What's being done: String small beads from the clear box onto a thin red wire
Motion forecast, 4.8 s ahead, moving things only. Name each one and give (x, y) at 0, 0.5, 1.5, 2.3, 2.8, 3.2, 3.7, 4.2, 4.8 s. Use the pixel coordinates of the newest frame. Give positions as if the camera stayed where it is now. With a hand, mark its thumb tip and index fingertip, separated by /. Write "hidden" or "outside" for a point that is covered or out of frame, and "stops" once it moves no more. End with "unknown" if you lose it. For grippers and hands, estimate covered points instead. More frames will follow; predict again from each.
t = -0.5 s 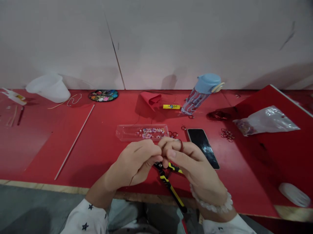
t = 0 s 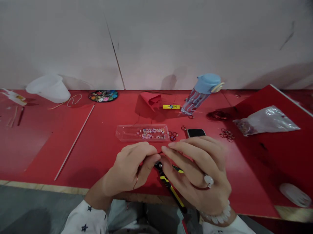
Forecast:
thin red wire: (160, 153) (159, 156) (160, 157) (162, 162) (162, 162) (161, 162) (162, 156) (160, 162) (161, 158)
left hand: (157, 152)/(157, 159) (158, 160)/(155, 162) (158, 157)/(157, 165) (156, 163)/(158, 167) (158, 162)/(156, 165) (157, 162)/(154, 168) (160, 160)/(159, 159) (156, 160)/(157, 168) (156, 161)/(159, 163)
right hand: (166, 152)/(163, 150) (164, 152)/(159, 157) (163, 157)/(161, 164) (167, 161)/(161, 158) (162, 160)/(161, 168) (158, 165)/(159, 166) (166, 156)/(162, 160) (161, 162)/(163, 169) (169, 160)/(159, 157)

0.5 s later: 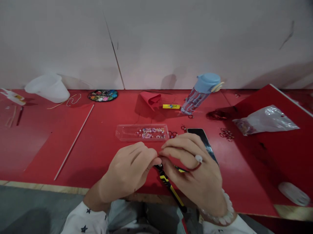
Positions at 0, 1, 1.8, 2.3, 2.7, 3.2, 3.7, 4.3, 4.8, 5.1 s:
thin red wire: (159, 156) (161, 157) (162, 161) (162, 162) (161, 162) (162, 155) (160, 162) (161, 158) (163, 161) (165, 160)
left hand: (159, 159)/(155, 161) (159, 157)/(157, 164) (157, 163)/(158, 167) (158, 162)/(156, 165) (157, 162)/(154, 167) (160, 159)/(159, 159) (156, 160)/(157, 168) (157, 161)/(160, 162) stops
right hand: (164, 151)/(160, 157) (163, 157)/(161, 163) (168, 161)/(161, 158) (162, 160)/(162, 167) (158, 164)/(160, 166) (166, 155)/(162, 160) (161, 162)/(164, 169) (169, 159)/(159, 156) (168, 155)/(162, 162) (166, 157)/(165, 159)

